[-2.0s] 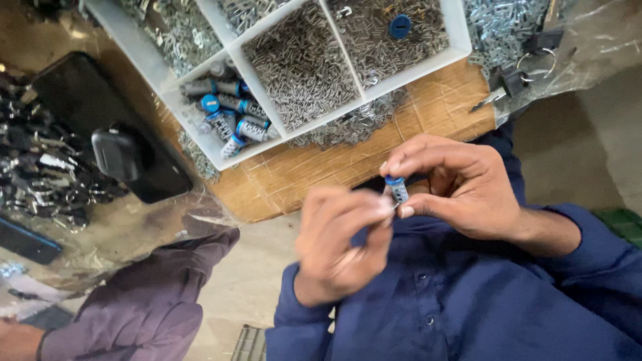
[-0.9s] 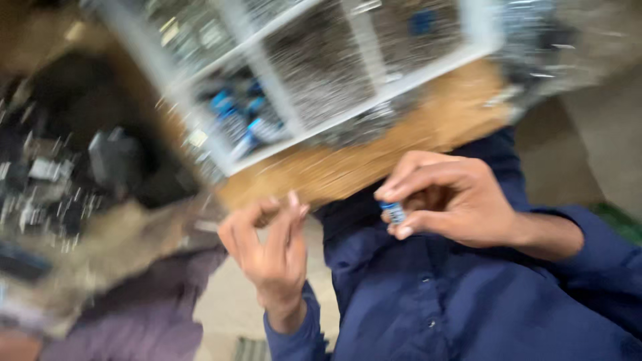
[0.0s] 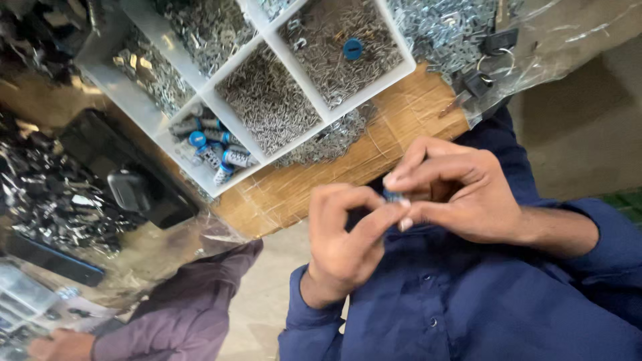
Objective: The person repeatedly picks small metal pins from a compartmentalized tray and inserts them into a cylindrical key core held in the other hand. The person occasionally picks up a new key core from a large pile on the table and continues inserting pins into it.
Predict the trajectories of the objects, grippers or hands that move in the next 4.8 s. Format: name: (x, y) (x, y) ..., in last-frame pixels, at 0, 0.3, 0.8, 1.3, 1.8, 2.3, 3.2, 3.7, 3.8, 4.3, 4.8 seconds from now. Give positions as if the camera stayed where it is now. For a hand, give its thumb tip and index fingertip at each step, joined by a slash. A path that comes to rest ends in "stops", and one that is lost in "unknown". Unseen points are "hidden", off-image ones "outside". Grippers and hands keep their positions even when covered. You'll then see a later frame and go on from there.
grey key core with blue cap: (395, 199) (459, 177) (471, 185) (402, 196) (357, 247) (363, 226) (377, 207) (390, 227) (406, 245) (630, 103) (358, 251)
black-headed keys on a ring: (485, 68) (485, 68) (485, 68) (485, 68) (485, 68) (485, 68) (485, 68) (485, 68) (485, 68) (508, 90) (323, 274)
left hand: (383, 221)/(394, 207) (422, 163)/(425, 134) (402, 159)/(394, 129) (383, 221)/(382, 217) (353, 265)/(342, 262) (260, 210)/(224, 199) (367, 228)/(363, 224) (386, 246)/(388, 236) (410, 253)/(397, 237) (499, 115)/(487, 97) (356, 272)/(337, 267)
right hand: (404, 210)/(392, 186) (461, 195)/(461, 161) (473, 197)/(476, 168) (411, 209)/(401, 182) (375, 242)/(358, 230) (371, 233)/(355, 215) (389, 218)/(374, 192) (406, 236)/(389, 216) (423, 258)/(400, 235) (625, 101)/(616, 91) (370, 245)/(354, 230)

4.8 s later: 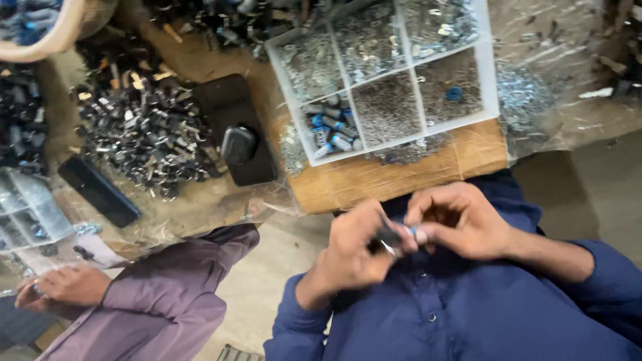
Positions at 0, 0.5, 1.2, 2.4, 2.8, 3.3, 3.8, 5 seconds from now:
grey key core with blue cap: hidden hidden (428, 85) (411, 106) (412, 108) (408, 111) (414, 96) (406, 102)
left hand: (412, 246)/(404, 235) (326, 129)/(314, 112) (387, 123)/(377, 111) (375, 115)/(379, 99) (389, 116)/(385, 111) (402, 119)/(396, 110) (391, 99)/(388, 94) (389, 112)/(382, 104)
right hand: (413, 236)/(402, 220) (419, 163)/(415, 129) (431, 95)/(422, 77) (412, 120)/(413, 86) (413, 124)/(417, 93) (413, 121)/(414, 103) (418, 107)/(420, 77) (413, 115)/(412, 87)

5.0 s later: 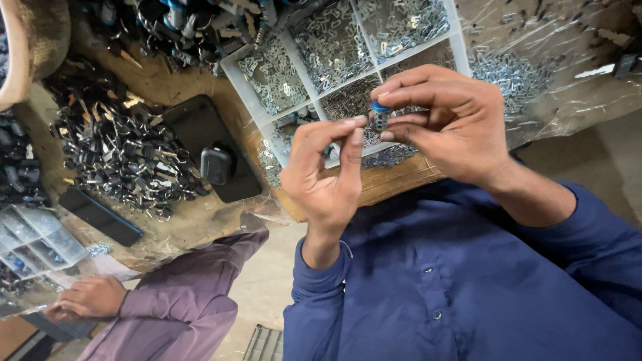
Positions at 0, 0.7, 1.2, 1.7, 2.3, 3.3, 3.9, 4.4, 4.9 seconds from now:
grey key core with blue cap: (380, 115) (381, 110) (384, 109) (383, 115) (384, 123) (382, 114) (378, 167) (536, 165) (520, 190)
left hand: (361, 130)/(352, 124) (359, 117)/(352, 109) (364, 109)/(358, 106) (373, 126)/(365, 123) (374, 133)/(367, 127) (373, 133)/(367, 125) (373, 163)/(352, 137) (480, 83)/(484, 71) (447, 33)/(500, 1)
right hand: (390, 127)/(384, 100) (389, 121)/(384, 95) (393, 121)/(391, 93) (389, 126)/(388, 104) (380, 133)/(394, 115) (392, 121)/(392, 103) (393, 167)/(381, 158) (536, 179)/(552, 152) (521, 202)/(533, 181)

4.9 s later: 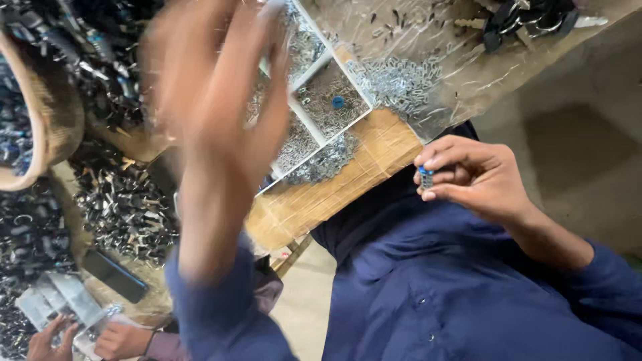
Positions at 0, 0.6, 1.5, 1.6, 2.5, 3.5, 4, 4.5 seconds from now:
grey key core with blue cap: (425, 178) (481, 120) (349, 234) (341, 242) (350, 229) (395, 207) (420, 192) (384, 206)
black-headed keys on a ring: hidden (446, 127) (410, 138) stops
left hand: (230, 68)/(231, 44) (426, 139)/(424, 127) (268, 225)/(238, 216) (260, 222)/(239, 214) (305, 251)/(305, 244) (376, 201)/(365, 177) (351, 185)/(343, 164) (330, 210)/(328, 201)
right hand: (433, 189)/(431, 167) (479, 135)/(501, 106) (355, 244)/(345, 229) (349, 249)/(338, 233) (358, 238)/(348, 218) (400, 221)/(393, 194) (421, 204)/(420, 179) (391, 217)/(384, 190)

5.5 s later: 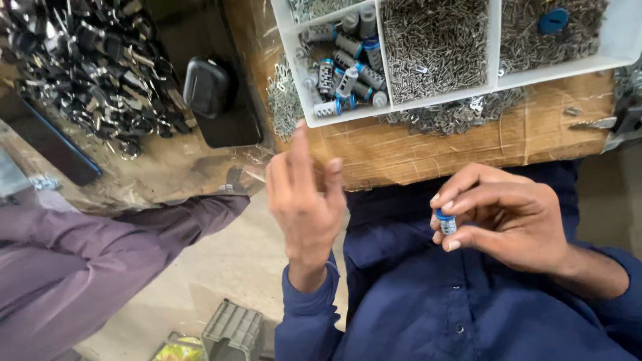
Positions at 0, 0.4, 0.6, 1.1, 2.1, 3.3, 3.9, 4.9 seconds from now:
grey key core with blue cap: (446, 222) (446, 223) (459, 213) (494, 199) (516, 196) (462, 207) (482, 190) (463, 234)
left hand: (337, 151)/(303, 122) (368, 172)/(342, 144) (376, 189)/(381, 177) (480, 202)/(500, 197) (506, 204)/(514, 193) (383, 179)/(354, 147) (368, 177)/(366, 174) (467, 228)/(455, 201)
right hand: (451, 229)/(445, 207) (456, 231)/(450, 211) (467, 223)/(463, 200) (496, 214)/(504, 182) (516, 212)/(525, 180) (470, 216)/(461, 191) (486, 205)/(484, 174) (466, 246)/(456, 217)

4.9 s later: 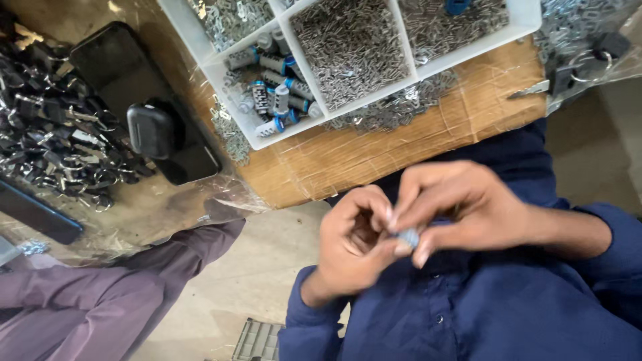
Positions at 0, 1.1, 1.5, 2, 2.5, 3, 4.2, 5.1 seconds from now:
grey key core with blue cap: (407, 238) (524, 182) (483, 157) (374, 243) hidden hidden hidden hidden
black-headed keys on a ring: (580, 68) (580, 68) (358, 206) (333, 274) hidden hidden hidden hidden
black earbud case: (152, 130) (152, 130) (152, 130) (152, 130) (152, 130) (132, 116) (253, 211) (313, 211)
left hand: (407, 232)/(390, 208) (489, 185)/(498, 151) (380, 219)/(371, 186) (376, 249)/(370, 239) (239, 154)/(213, 141) (160, 118)/(108, 110) (258, 241)/(241, 216) (240, 283)/(214, 276)
right hand: (417, 247)/(399, 221) (535, 198)/(524, 167) (498, 159)/(492, 142) (387, 233)/(378, 227) (424, 193)/(403, 196) (417, 167)/(406, 163) (384, 200)/(355, 162) (339, 216)/(315, 181)

